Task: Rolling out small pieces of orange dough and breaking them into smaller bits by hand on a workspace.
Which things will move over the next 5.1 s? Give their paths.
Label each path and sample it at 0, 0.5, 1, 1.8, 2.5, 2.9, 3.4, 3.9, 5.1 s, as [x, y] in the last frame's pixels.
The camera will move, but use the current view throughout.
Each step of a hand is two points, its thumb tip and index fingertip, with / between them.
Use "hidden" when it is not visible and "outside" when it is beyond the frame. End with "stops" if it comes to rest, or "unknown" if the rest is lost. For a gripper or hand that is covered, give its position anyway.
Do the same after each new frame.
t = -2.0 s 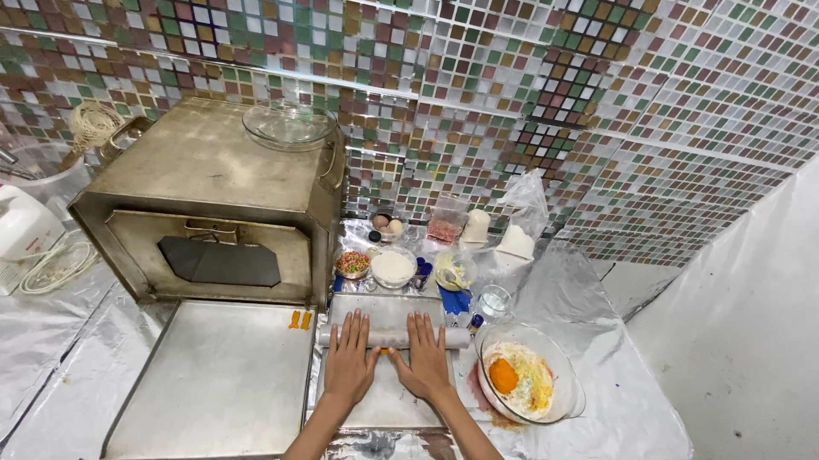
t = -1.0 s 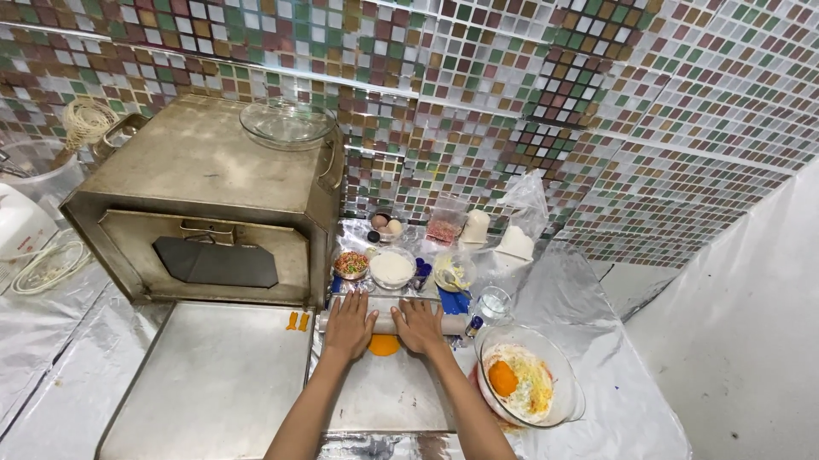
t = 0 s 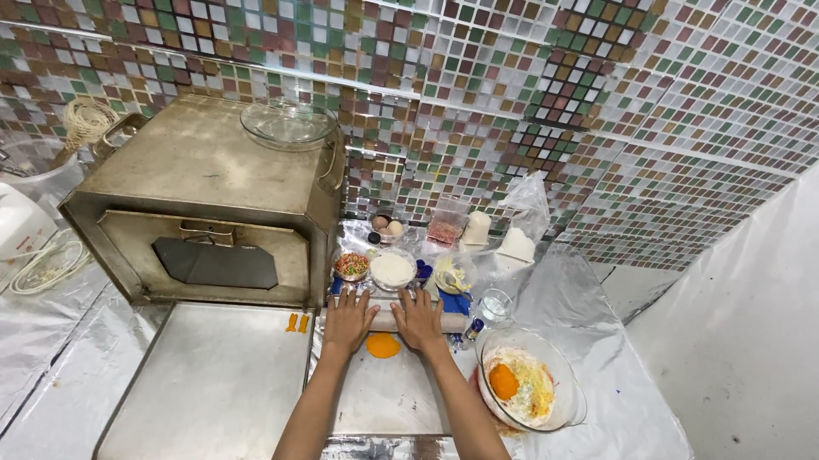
grey rolling pin: [393, 322] [392, 326] [392, 334] [391, 345] [393, 353] [392, 359] [392, 345] [392, 331] [393, 320]
left hand: [379, 306]/[368, 291] [376, 314]/[367, 295] [376, 333]/[365, 303] [376, 364]/[364, 329] [374, 383]/[364, 349] [376, 394]/[364, 358] [379, 368]/[365, 334] [379, 336]/[368, 306] [356, 327]/[366, 308]
right hand: [392, 304]/[400, 291] [390, 313]/[400, 293] [388, 333]/[404, 303] [383, 367]/[401, 327] [383, 391]/[403, 347] [389, 399]/[404, 357] [389, 374]/[404, 335] [393, 336]/[404, 307] [397, 333]/[399, 310]

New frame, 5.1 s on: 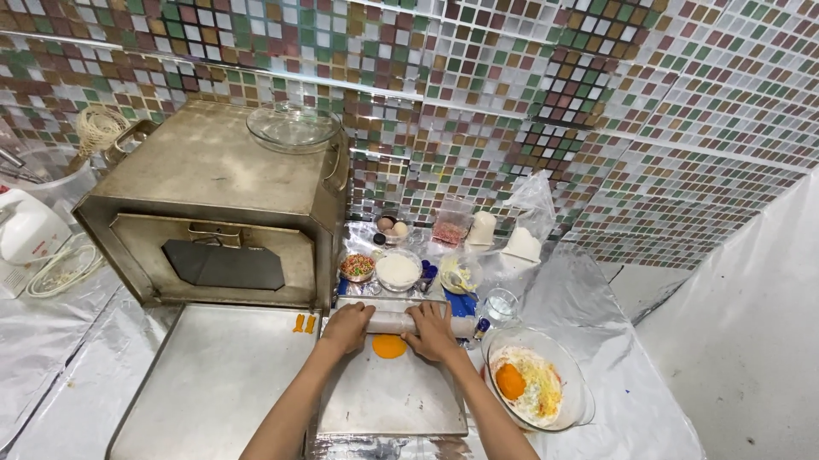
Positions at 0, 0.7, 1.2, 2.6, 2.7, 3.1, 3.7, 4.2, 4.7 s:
small metal cookie cutter: hidden hidden hidden [403, 336] [396, 336] [385, 339] stops
left hand: [363, 330]/[373, 311] [364, 320]/[373, 296] [352, 334]/[360, 313] [360, 343]/[369, 330] [367, 344]/[372, 328] [372, 346]/[376, 332] stops
right hand: [403, 336]/[406, 313] [407, 321]/[407, 299] [451, 321]/[457, 320] [408, 338]/[404, 331] [400, 338]/[396, 333] [394, 340]/[387, 332] [391, 340]/[385, 334] [393, 339]/[384, 333] [391, 334]/[386, 329]

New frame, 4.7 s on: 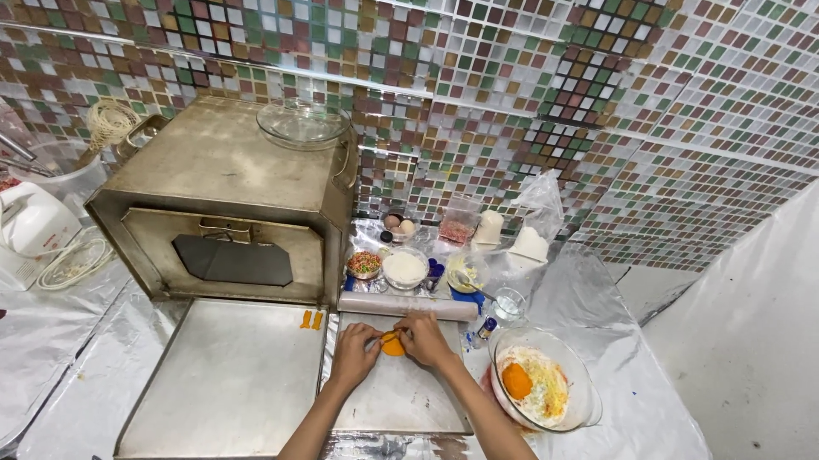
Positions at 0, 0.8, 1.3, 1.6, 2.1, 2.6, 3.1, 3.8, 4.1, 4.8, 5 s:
small metal cookie cutter: [390, 336] [389, 336] [390, 336] [389, 336] [390, 336] [388, 338] [389, 338] [390, 339] [392, 339] [442, 325] [444, 326]
right hand: [398, 332]/[393, 327] [396, 330]/[396, 334] [395, 331]/[395, 333] [397, 332]/[395, 335] [395, 332]/[394, 333] [396, 332]/[395, 335] [398, 333]/[394, 334] [398, 339]/[395, 329] [398, 342]/[397, 331] [445, 331]/[451, 325] [446, 331]/[453, 327]

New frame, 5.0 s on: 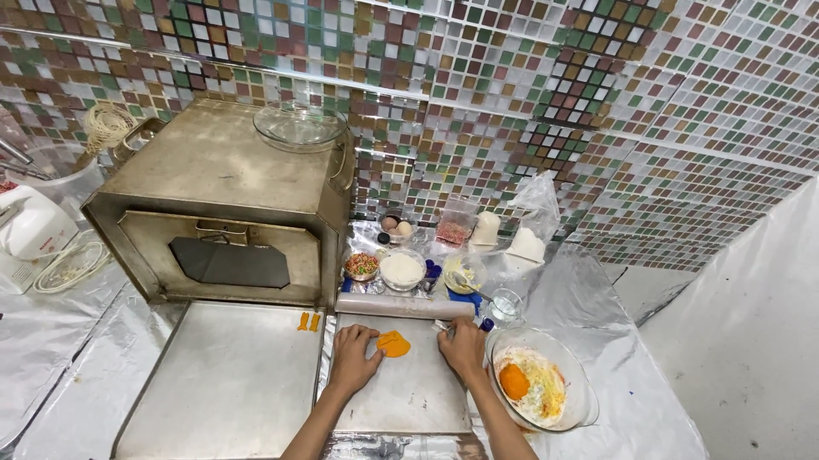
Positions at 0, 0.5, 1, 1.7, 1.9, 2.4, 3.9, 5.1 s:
small orange dough cutout: hidden hidden hidden [392, 338] [393, 337] [390, 333] [382, 328] [293, 322]
left hand: [383, 350]/[379, 331] [383, 350]/[380, 332] [382, 347]/[379, 331] [392, 338]/[393, 336] [391, 339]/[392, 336] [385, 338]/[389, 332] [389, 329]/[384, 326] [286, 318]/[293, 322]
right hand: [444, 331]/[451, 327] [401, 338]/[399, 329] [399, 335]/[398, 324] [402, 338]/[399, 327] [395, 339]/[394, 331] [394, 339]/[393, 333] [391, 331]/[392, 330] [404, 335]/[403, 332]

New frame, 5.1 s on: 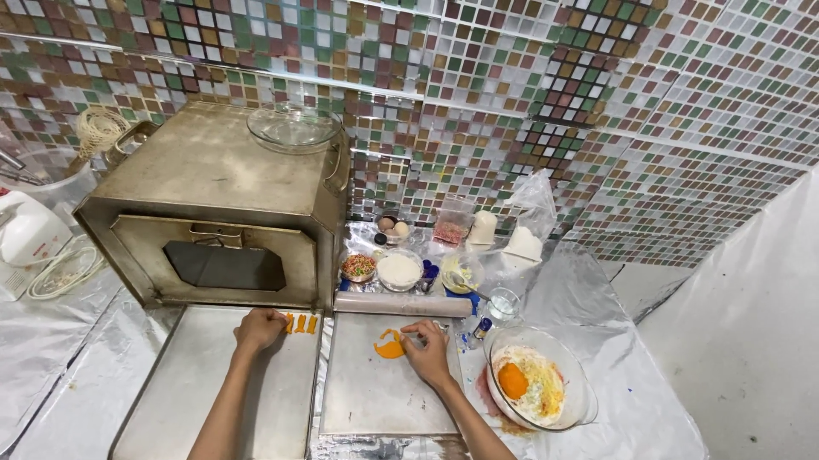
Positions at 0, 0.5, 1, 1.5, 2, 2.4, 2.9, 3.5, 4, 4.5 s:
small metal cookie cutter: hidden hidden hidden hidden [438, 330] [439, 327] [405, 341] [395, 344] stops
left hand: [283, 319]/[289, 323] [284, 319]/[288, 326] [280, 319]/[289, 326] [287, 321]/[283, 323] [289, 323]/[285, 319] [287, 322]/[285, 316] [349, 334]/[351, 327] [374, 352]/[377, 341] stops
right hand: [401, 335]/[400, 331] [404, 337]/[403, 334] [405, 338]/[404, 335] [405, 339]/[404, 336] [437, 331]/[434, 324] [438, 334]/[445, 320] [407, 347]/[403, 337] stops

